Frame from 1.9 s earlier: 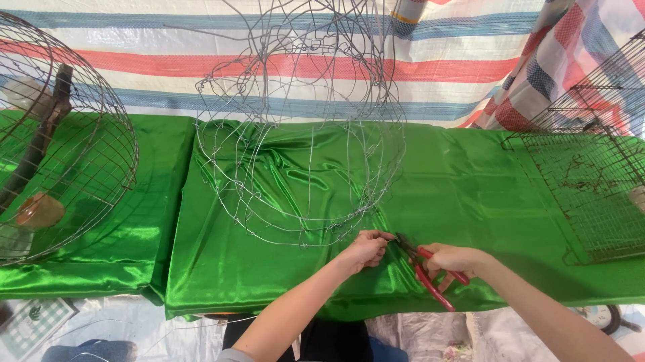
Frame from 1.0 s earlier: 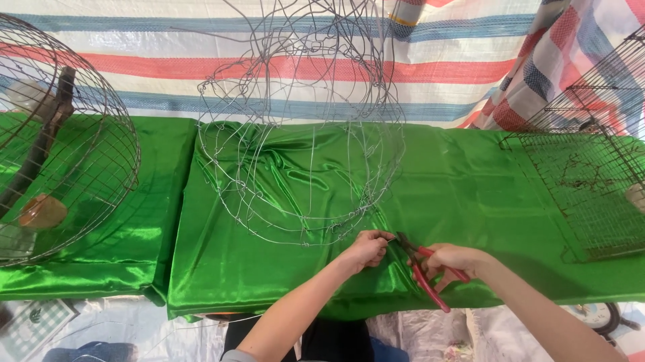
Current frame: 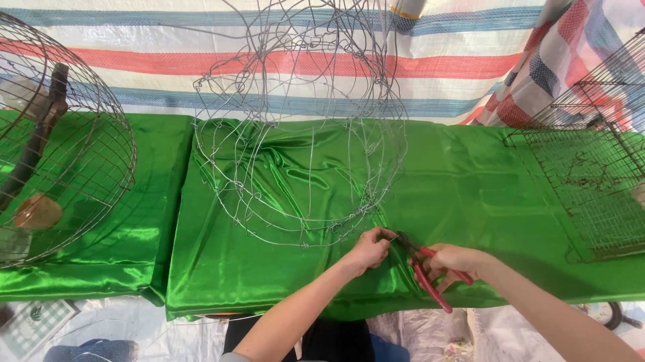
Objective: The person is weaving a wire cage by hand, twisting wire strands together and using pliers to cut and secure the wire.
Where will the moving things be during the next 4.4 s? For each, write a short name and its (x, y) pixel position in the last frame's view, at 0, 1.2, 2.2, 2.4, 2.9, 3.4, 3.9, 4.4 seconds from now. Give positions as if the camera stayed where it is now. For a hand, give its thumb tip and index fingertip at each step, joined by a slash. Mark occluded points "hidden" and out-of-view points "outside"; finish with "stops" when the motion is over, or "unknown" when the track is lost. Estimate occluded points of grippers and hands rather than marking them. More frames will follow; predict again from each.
red-handled pliers: (425, 263) (422, 262) (424, 265) (423, 263) (418, 235) (414, 216) (403, 208) (397, 201)
long thin wire strand: (232, 318) (232, 316) (221, 316) (208, 315) (167, 291) (148, 288) (152, 280) (154, 278)
left hand: (386, 243)/(393, 235) (385, 243)/(392, 235) (376, 254)/(394, 251) (365, 249)/(386, 244) (322, 225)/(334, 219) (316, 235)/(320, 232) (321, 236)/(318, 238) (318, 233)/(315, 236)
right hand: (431, 272)/(413, 262) (426, 274)/(410, 262) (432, 278)/(406, 255) (429, 275)/(407, 254) (418, 245)/(415, 250) (426, 227)/(407, 206) (396, 221)/(392, 203) (393, 210)/(389, 191)

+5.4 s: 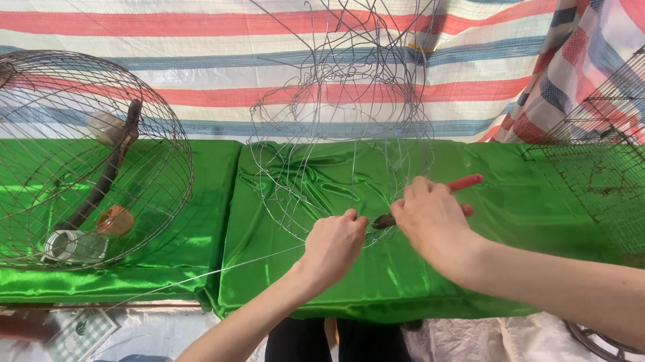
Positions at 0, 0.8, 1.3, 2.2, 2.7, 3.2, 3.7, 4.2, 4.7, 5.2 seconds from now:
red-handled pliers: (421, 207) (420, 213) (427, 224) (423, 214) (418, 214) (416, 217) (416, 217) (419, 220) (426, 235) (418, 244)
left hand: (349, 227)/(356, 227) (350, 230)/(356, 235) (354, 240)/(364, 240) (357, 239)/(367, 237) (353, 241)/(365, 237) (351, 238)/(363, 236) (348, 242)/(362, 240) (353, 243)/(363, 243) (358, 249)/(367, 250) (358, 251)/(370, 251)
right hand: (419, 214)/(413, 202) (416, 219)/(413, 209) (424, 227)/(417, 215) (422, 215)/(413, 207) (417, 212)/(410, 208) (409, 217)/(408, 211) (409, 220)/(406, 211) (418, 222)/(420, 215) (433, 233)/(433, 226) (413, 243)/(417, 233)

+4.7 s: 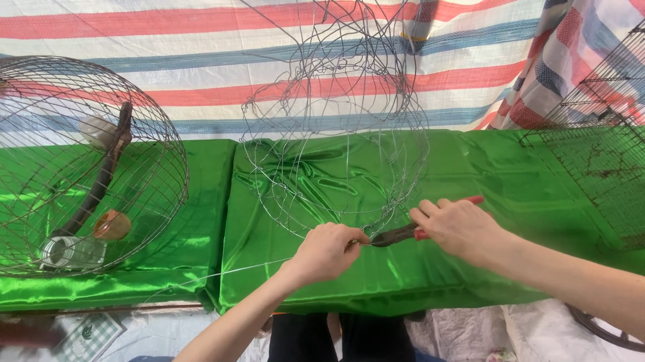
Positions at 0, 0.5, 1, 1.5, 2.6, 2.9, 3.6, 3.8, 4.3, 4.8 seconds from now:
red-handled pliers: (421, 227) (413, 236) (424, 216) (418, 216) (415, 228) (415, 237) (414, 218) (411, 218) (405, 216) (403, 210)
long thin wire strand: (226, 273) (225, 273) (223, 278) (224, 281) (223, 277) (225, 279) (224, 284) (224, 284) (223, 286) (224, 275)
right hand: (428, 225)/(428, 217) (408, 235)/(412, 226) (439, 213)/(426, 205) (423, 218)/(417, 209) (418, 230)/(421, 217) (406, 237)/(413, 225) (415, 220)/(411, 207) (409, 219)/(408, 205) (400, 221)/(404, 204) (398, 215)/(404, 199)

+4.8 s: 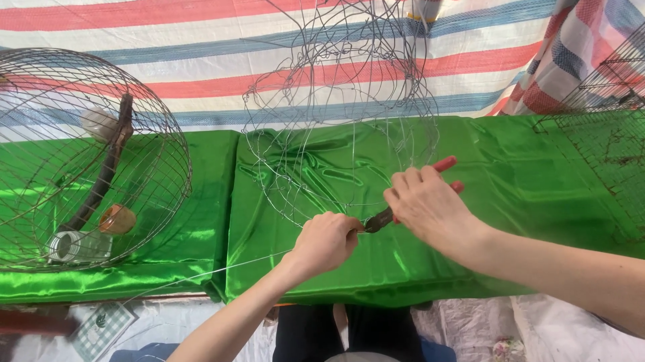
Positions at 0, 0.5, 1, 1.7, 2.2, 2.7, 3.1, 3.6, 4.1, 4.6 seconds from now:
red-handled pliers: (408, 202) (414, 205) (413, 203) (412, 202) (411, 209) (416, 219) (419, 226) (413, 236) (477, 198) (470, 187)
long thin wire strand: (226, 267) (224, 265) (224, 266) (225, 270) (225, 270) (223, 267) (226, 263) (224, 261) (214, 278) (216, 278)
left hand: (349, 234)/(356, 234) (347, 234)/(355, 235) (348, 232)/(352, 235) (349, 230)/(353, 237) (347, 235)/(352, 238) (348, 239)/(357, 240) (350, 242)/(362, 245) (349, 242)/(362, 244) (327, 239)/(348, 234) (340, 237)/(345, 238)
right hand: (403, 207)/(409, 190) (411, 208)/(413, 192) (408, 206)/(412, 189) (409, 206)/(411, 187) (401, 218)/(414, 194) (414, 220)/(418, 205) (417, 227)/(420, 213) (417, 237)/(413, 222) (473, 210)/(481, 196) (463, 197)/(475, 185)

